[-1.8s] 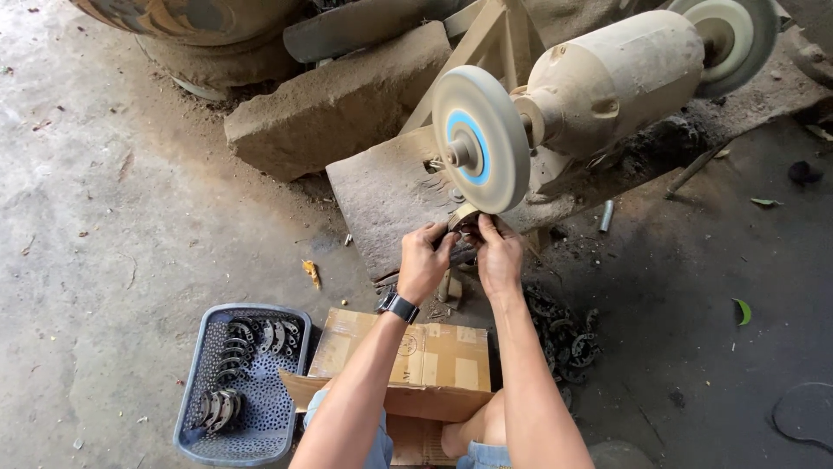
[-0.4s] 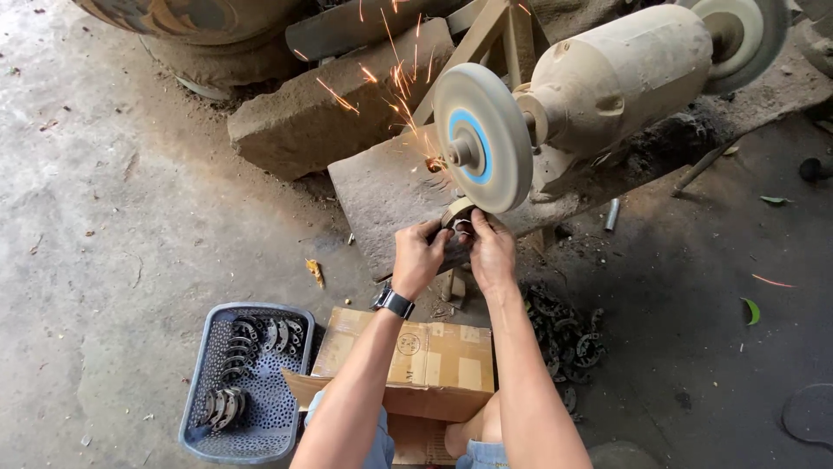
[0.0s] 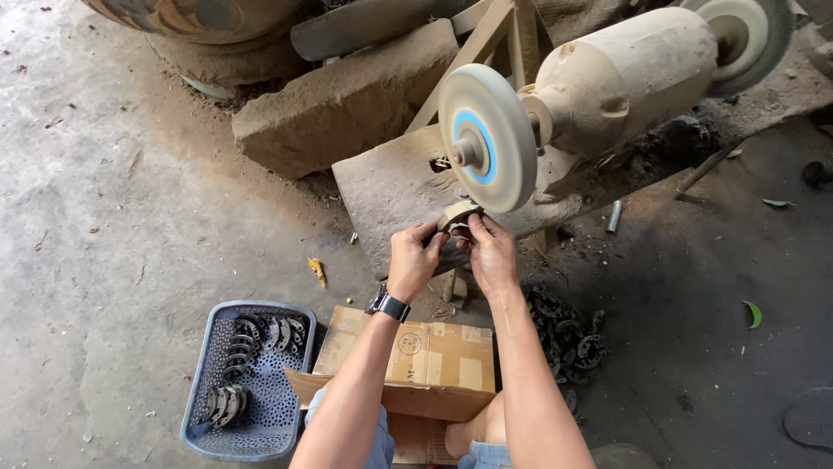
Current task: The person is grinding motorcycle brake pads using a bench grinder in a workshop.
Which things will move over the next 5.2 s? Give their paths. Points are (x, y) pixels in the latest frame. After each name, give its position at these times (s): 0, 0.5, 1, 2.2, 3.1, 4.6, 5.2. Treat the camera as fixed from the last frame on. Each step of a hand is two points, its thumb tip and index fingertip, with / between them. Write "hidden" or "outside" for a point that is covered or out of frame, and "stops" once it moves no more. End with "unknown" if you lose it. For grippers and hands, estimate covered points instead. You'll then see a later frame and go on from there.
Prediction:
curved metal brake shoe: (458, 214) (460, 213) (453, 212) (476, 221) (482, 218) (483, 215) (470, 213)
left hand: (443, 234)/(441, 225) (446, 234)/(442, 225) (436, 233)/(433, 219) (465, 220)/(459, 214) (474, 217)/(471, 207) (472, 221)/(468, 211) (453, 225)/(450, 213)
right hand: (474, 215)/(465, 211) (476, 213)/(467, 208) (471, 216)/(461, 216) (497, 224)/(489, 217) (506, 221)/(495, 215) (507, 219)/(497, 212) (492, 219)/(485, 214)

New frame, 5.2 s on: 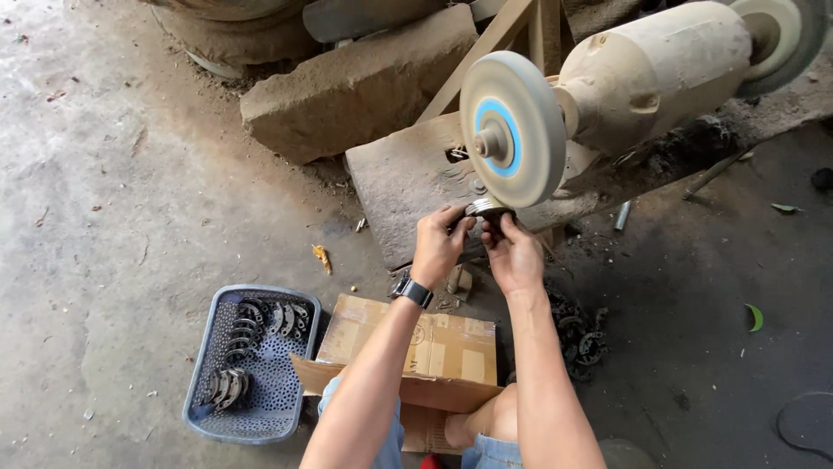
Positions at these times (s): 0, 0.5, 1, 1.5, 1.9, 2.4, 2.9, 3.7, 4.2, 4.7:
curved metal brake shoe: (485, 208) (492, 206) (494, 208) (489, 209) (484, 209) (486, 212) (479, 208) (478, 210) (475, 202) (467, 206)
left hand: (468, 219)/(466, 207) (476, 218)/(475, 205) (478, 218)/(476, 206) (478, 214)/(474, 204) (465, 217)/(463, 207) (470, 226)/(467, 212) (463, 221)/(458, 209) (462, 222)/(458, 210) (458, 223)/(454, 211) (450, 228)/(446, 216)
right hand: (507, 215)/(500, 210) (513, 215)/(504, 209) (516, 217)/(506, 211) (511, 215)/(502, 208) (503, 218)/(492, 213) (507, 219)/(500, 213) (498, 213)/(489, 207) (498, 215)/(492, 207) (495, 205)/(487, 198) (485, 211)/(478, 204)

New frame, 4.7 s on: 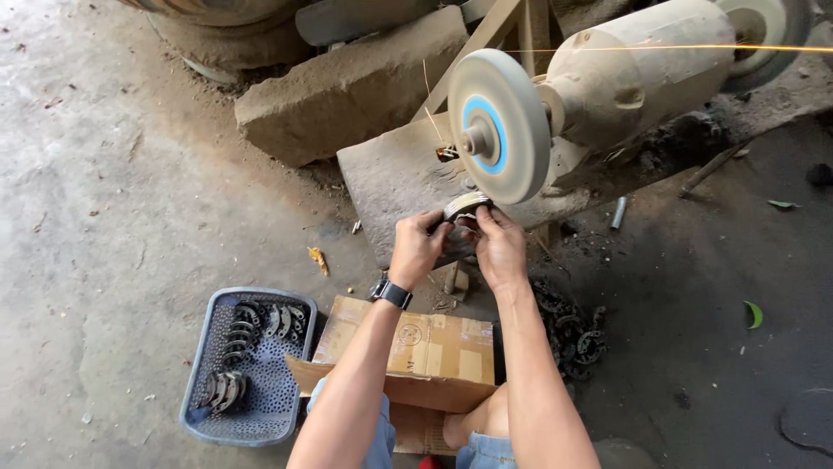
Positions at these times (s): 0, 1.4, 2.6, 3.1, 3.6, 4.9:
curved metal brake shoe: (466, 205) (464, 204) (476, 208) (499, 211) (503, 211) (491, 203)
left hand: (449, 225)/(445, 214) (453, 224)/(448, 215) (454, 222)/(452, 207) (478, 215)/(476, 213) (485, 214)/(480, 211) (467, 211)/(472, 196)
right hand: (483, 209)/(477, 202) (484, 204)/(479, 200) (493, 216)/(486, 207) (513, 218)/(502, 216) (519, 217)/(510, 215) (506, 211)/(500, 204)

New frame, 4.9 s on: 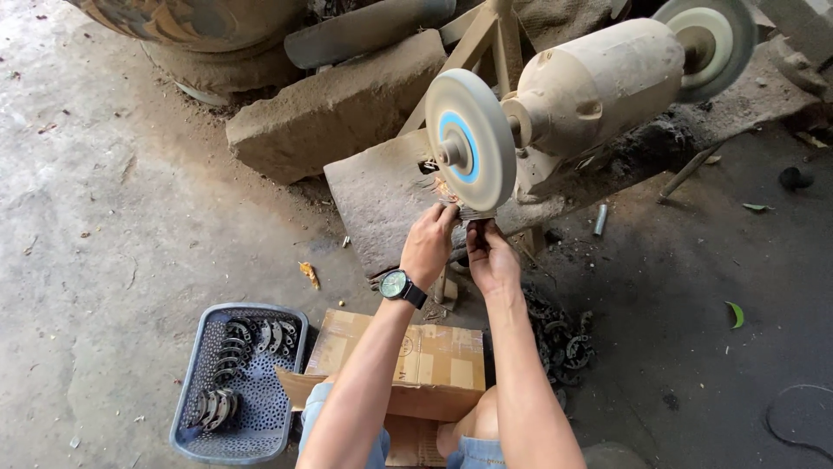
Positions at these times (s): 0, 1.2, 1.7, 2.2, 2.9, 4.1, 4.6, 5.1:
curved metal brake shoe: (475, 216) (478, 220) (491, 223) (496, 223) (381, 269) (273, 401) (272, 408) hidden
left hand: (451, 224)/(455, 210) (462, 228)/(457, 220) (478, 225)/(473, 225) (481, 225)/(479, 219) (365, 309)/(380, 292) (283, 400)/(276, 404) (269, 406)/(261, 407) (498, 345)/(504, 325)
right hand: (490, 223)/(484, 216) (496, 223)/(488, 218) (514, 215)/(505, 210) (519, 210)/(509, 205) (396, 261)/(384, 273) (346, 361)/(342, 333) (343, 362)/(343, 336) (572, 323)/(571, 317)

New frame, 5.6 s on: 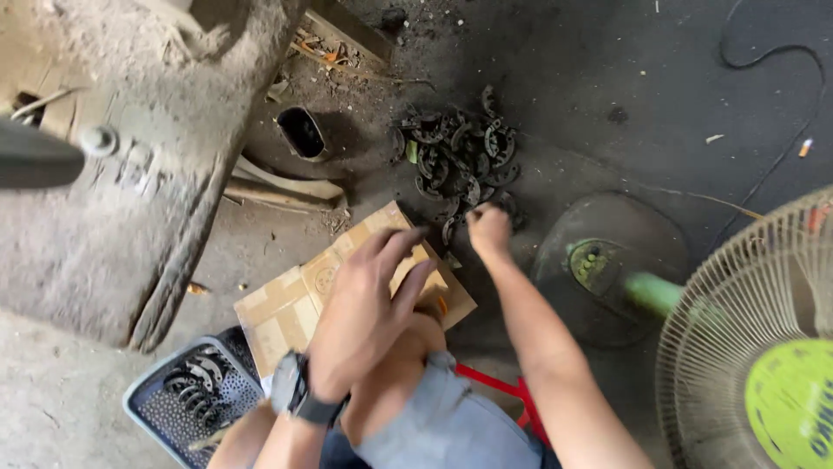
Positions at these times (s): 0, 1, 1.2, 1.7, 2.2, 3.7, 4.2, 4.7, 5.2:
curved metal brake shoe: (476, 212) (279, 208) (201, 193) (159, 194) (160, 194) (142, 202) (139, 216) (152, 212) (137, 215)
left hand: (431, 266)/(423, 234) (284, 261)/(289, 242) (207, 236)/(221, 224) (138, 233)/(132, 219) (120, 229)/(109, 221) (141, 243)/(132, 232) (142, 257)/(134, 249) (156, 245)/(145, 236) (140, 258)/(129, 250)
right hand: (467, 210)/(475, 210) (276, 204)/(266, 192) (220, 176)/(223, 175) (191, 173)/(185, 168) (194, 159)/(187, 157) (170, 177)/(163, 172) (162, 194)/(154, 194) (172, 184)/(162, 176) (162, 196)/(156, 196)

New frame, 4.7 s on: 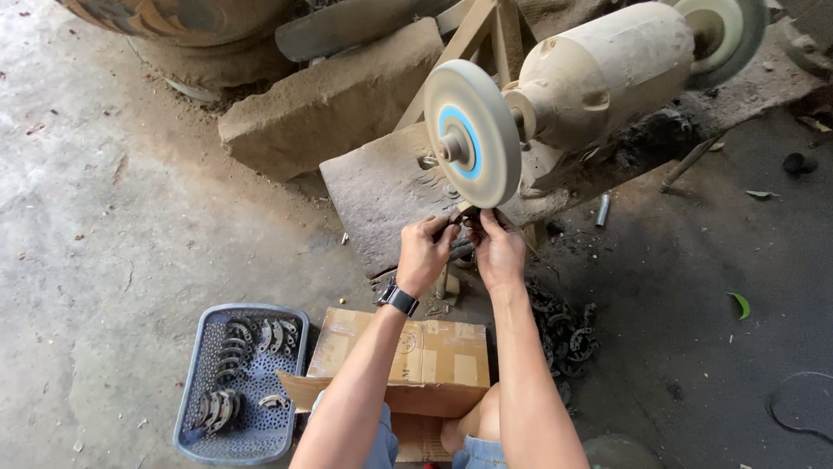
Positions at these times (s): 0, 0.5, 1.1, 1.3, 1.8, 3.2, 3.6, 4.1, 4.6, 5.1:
curved metal brake shoe: (465, 212) (456, 207) (456, 212) (450, 208) (449, 209) (452, 205) (444, 208) (448, 206) (451, 205) (472, 210)
left hand: (456, 228)/(452, 219) (442, 226)/(439, 218) (447, 231)/(442, 228) (440, 228)/(437, 226) (434, 228)/(430, 222) (440, 225)/(436, 216) (424, 227)/(423, 219) (434, 224)/(433, 217) (436, 223)/(433, 215) (450, 218)/(447, 211)
right hand: (486, 210)/(480, 201) (473, 209)/(464, 205) (478, 212)/(475, 206) (469, 209)/(464, 202) (467, 211)/(461, 206) (472, 208)/(468, 204) (459, 214)/(453, 209) (467, 208)/(461, 204) (469, 208)/(464, 202) (488, 213)/(483, 207)

